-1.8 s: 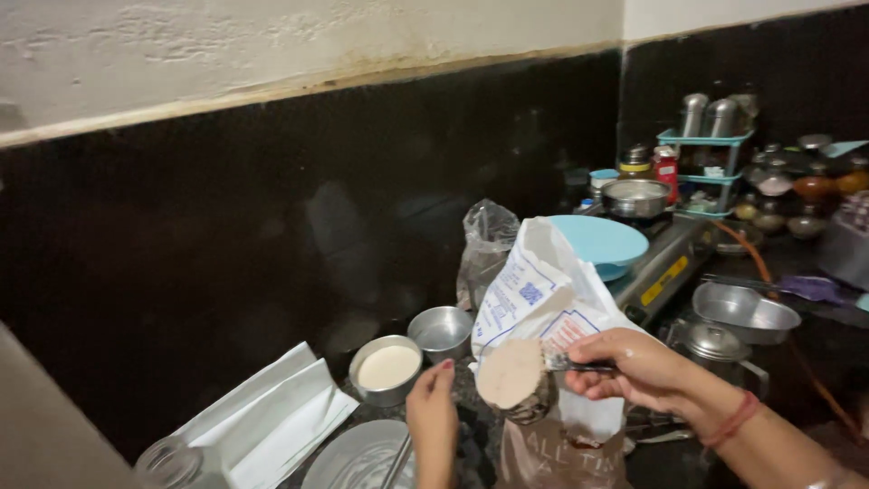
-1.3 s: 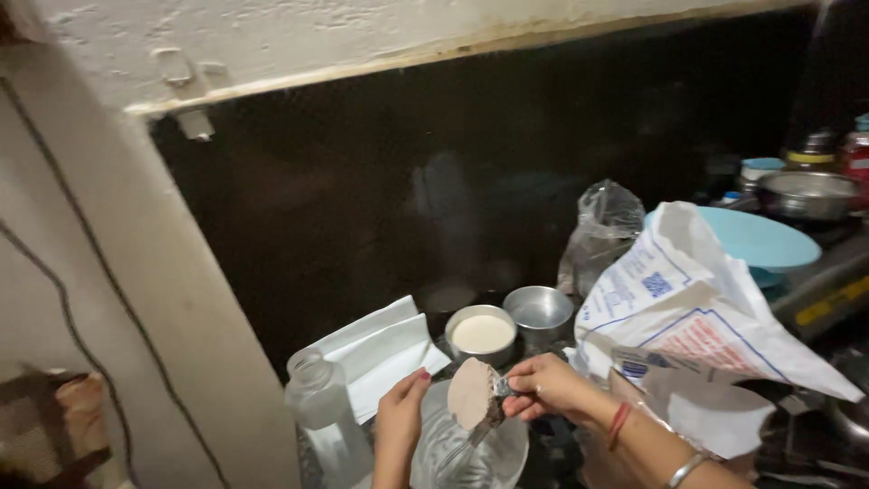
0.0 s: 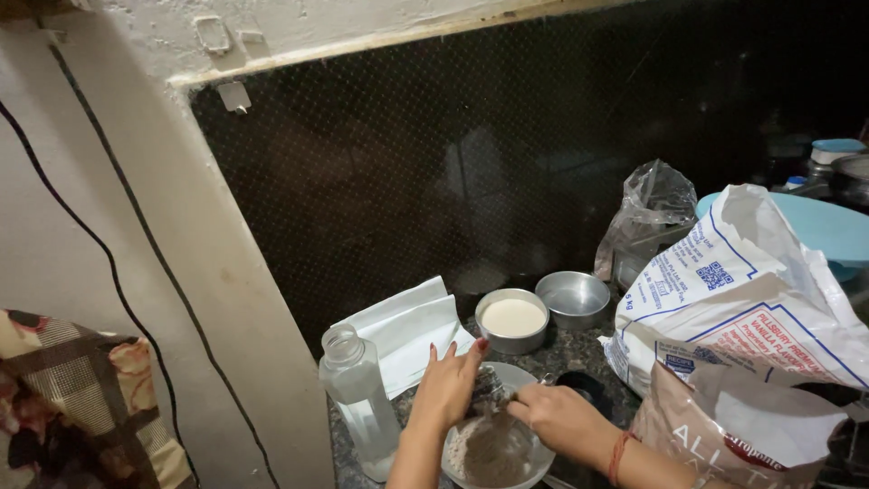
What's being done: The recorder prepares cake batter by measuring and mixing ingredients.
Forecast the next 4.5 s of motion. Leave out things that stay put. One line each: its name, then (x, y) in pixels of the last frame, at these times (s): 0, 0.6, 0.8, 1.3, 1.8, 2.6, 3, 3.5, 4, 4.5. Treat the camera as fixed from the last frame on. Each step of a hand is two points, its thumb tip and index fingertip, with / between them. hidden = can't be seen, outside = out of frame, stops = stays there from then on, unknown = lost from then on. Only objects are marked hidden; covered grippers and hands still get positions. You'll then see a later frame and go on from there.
black measuring cup: (489, 395) (493, 410) (496, 412) (496, 396) (491, 390) (490, 394) (489, 393) (489, 391) (491, 414) (496, 376)
left hand: (480, 345)/(481, 357) (488, 384)/(469, 365) (491, 393)/(479, 380) (490, 390)/(482, 376) (487, 384)/(475, 362) (477, 384)/(457, 356) (486, 378)/(458, 337) (480, 378)/(454, 336) (476, 386)/(448, 352) (448, 379)/(437, 347)
right hand: (528, 419)/(519, 414) (531, 443)/(514, 423) (527, 446)/(511, 423) (535, 441)/(516, 412) (540, 442)/(515, 411) (536, 448)/(518, 415) (537, 438)/(515, 413) (547, 446)/(520, 413) (548, 460)/(524, 428) (549, 396)/(533, 385)

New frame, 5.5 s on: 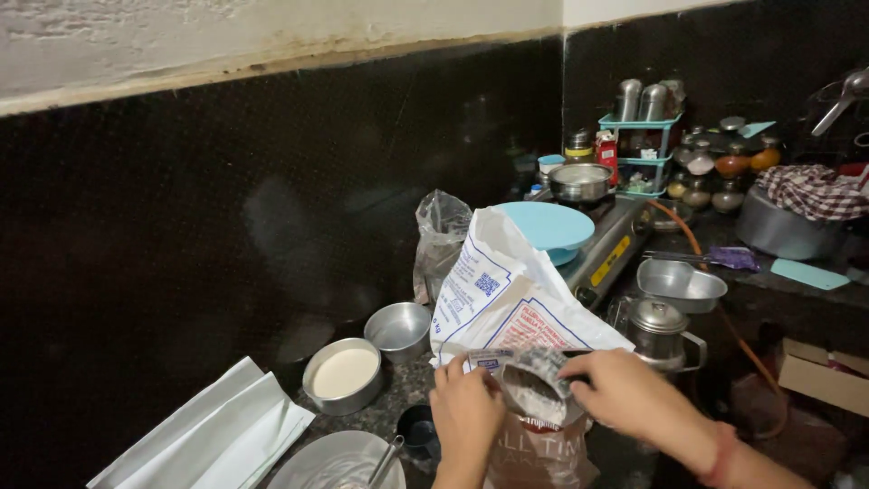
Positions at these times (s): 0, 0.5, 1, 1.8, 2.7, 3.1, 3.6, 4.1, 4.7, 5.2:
black measuring cup: (536, 387) (516, 380) (513, 376) (513, 381) (529, 388) (537, 391) (540, 391) (536, 392) (545, 375) (473, 372)
brown cake mix packet: (539, 437) (540, 440) (535, 436) (528, 427) hidden hidden (542, 437) (544, 436) (543, 433) (505, 419)
left hand: (496, 393)/(492, 381) (496, 392)/(494, 390) (468, 419)/(484, 415) (459, 412)/(488, 395) unknown
right hand: (575, 387)/(563, 372) (542, 411)/(548, 401) (540, 404)/(543, 401) (530, 391)/(521, 397) (532, 408)/(526, 413) (578, 371)/(565, 374) (575, 373)/(563, 374) (573, 378)/(560, 376) (598, 349)/(584, 352) (529, 343)/(509, 340)

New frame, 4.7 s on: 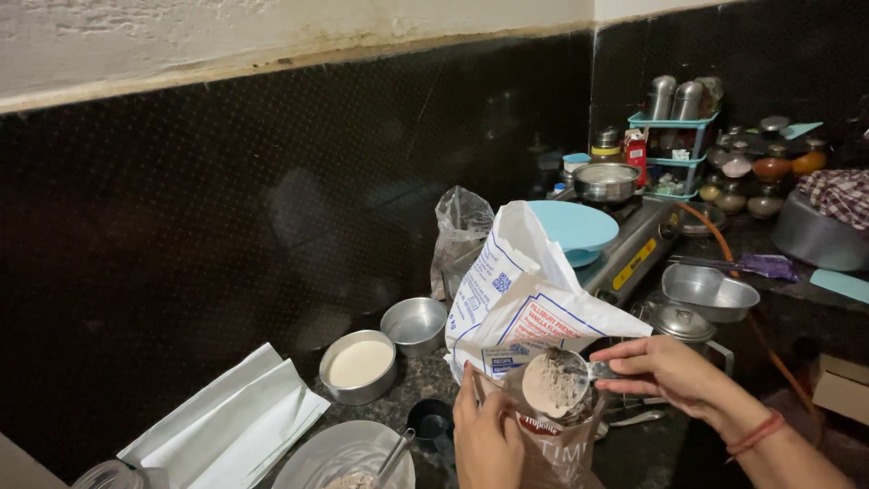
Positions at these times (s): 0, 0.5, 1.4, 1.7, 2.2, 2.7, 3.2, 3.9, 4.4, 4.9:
black measuring cup: (557, 383) (483, 378) (324, 455) (323, 444) (326, 447) (323, 444) (320, 445) (317, 442) (326, 456) (324, 455)
brown cake mix packet: (554, 441) (516, 423) stops
left hand: (505, 415)/(507, 399) (377, 363)/(385, 369) (282, 406)/(306, 410) (291, 411)/(315, 413) (302, 408)/(311, 442) (296, 409)/(301, 438) (285, 411)/(286, 420) (284, 418)/(296, 418) (280, 430)/(277, 406) (265, 450)/(244, 416)
right hand: (611, 357)/(596, 360) (540, 350)/(520, 347) (374, 448)/(344, 447) (377, 454)/(343, 454) (368, 463)/(341, 459) (380, 463)/(342, 458) (379, 464)/(338, 459) (377, 466)/(343, 459) (390, 471)/(354, 461) (397, 479)/(355, 469)

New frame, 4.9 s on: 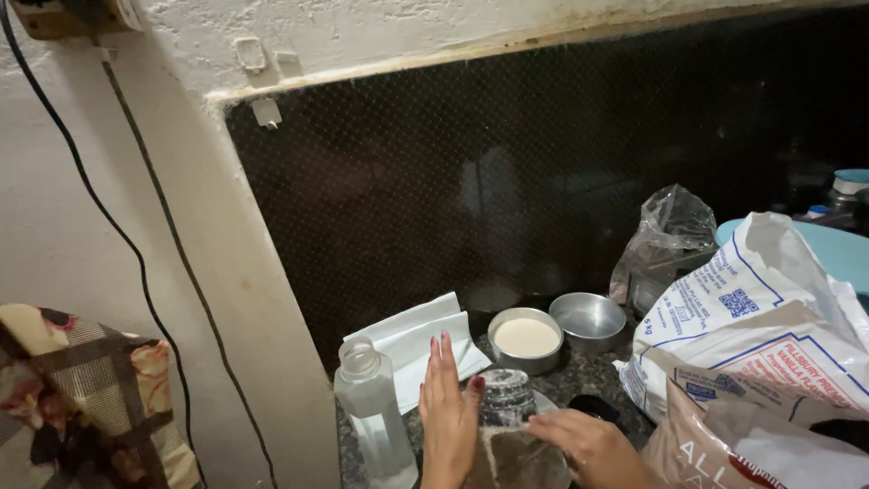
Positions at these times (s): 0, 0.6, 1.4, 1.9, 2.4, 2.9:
black measuring cup: (505, 399) (502, 395) (503, 401) (506, 402) (503, 392) (509, 427)
left hand: (473, 373)/(453, 340) (475, 377)/(456, 338) (475, 391)/(464, 361) (506, 405)/(487, 375) (479, 395)/(455, 359) (446, 429)/(438, 403)
right hand: (570, 450)/(533, 423) (562, 451)/(529, 428) (554, 450)/(531, 429) (554, 460)/(534, 438) (567, 456)/(536, 431) (567, 485)/(547, 457)

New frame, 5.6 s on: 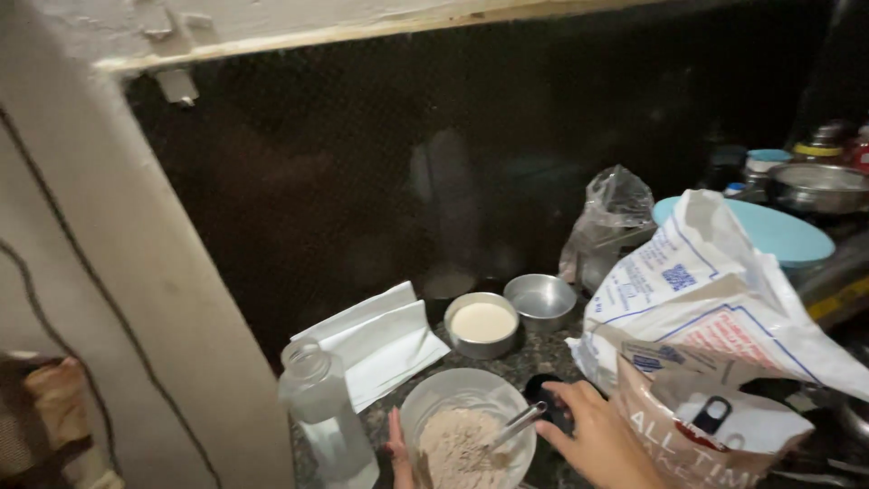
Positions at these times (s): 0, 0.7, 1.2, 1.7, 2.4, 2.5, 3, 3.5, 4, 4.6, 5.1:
steel whisk: (505, 433) (449, 414) (452, 421) (440, 421) (467, 426) (467, 426) (452, 415) (464, 426) (464, 422) (464, 428) (473, 425)
right hand: (539, 428)/(544, 385) (442, 403)/(463, 399) (441, 398)/(465, 397) (430, 401)/(449, 400) (452, 408)/(469, 404) (456, 399)/(478, 399) (432, 402)/(449, 399) (453, 426)/(470, 415) (462, 397)/(470, 401) (464, 415)/(464, 409) (466, 417)/(476, 419)

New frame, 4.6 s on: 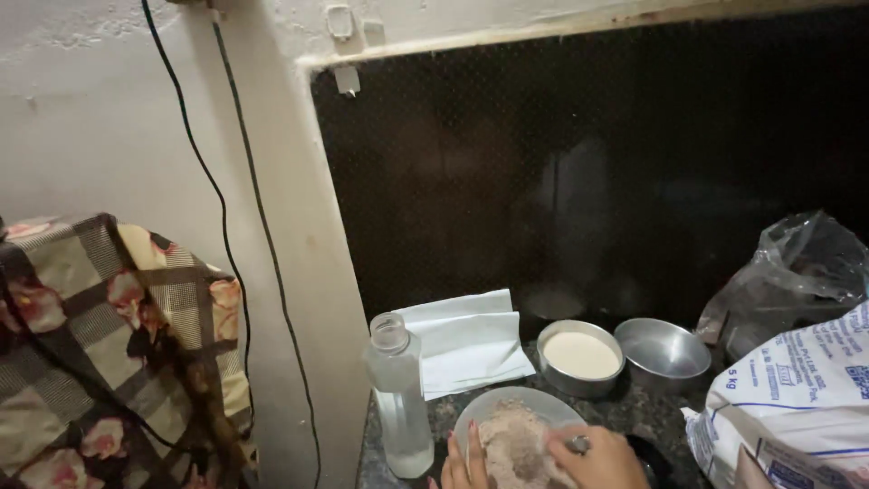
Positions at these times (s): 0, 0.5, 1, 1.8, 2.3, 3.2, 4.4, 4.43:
steel whisk: (549, 454) (556, 453) (567, 466) (564, 468) (567, 435) (553, 456) (591, 460) (590, 455)
left hand: (482, 454)/(469, 422) outside/(472, 418) outside/(473, 424) outside/(470, 423) outside/(475, 418) outside/(476, 429) outside/(475, 428) outside/(475, 428)
right hand: (550, 442)/(552, 437) (552, 446)/(562, 453) (570, 446)/(572, 446) (565, 455)/(572, 449) (567, 411)/(576, 430) (553, 429)/(555, 428) (593, 434)/(599, 449) (596, 434)/(600, 445)

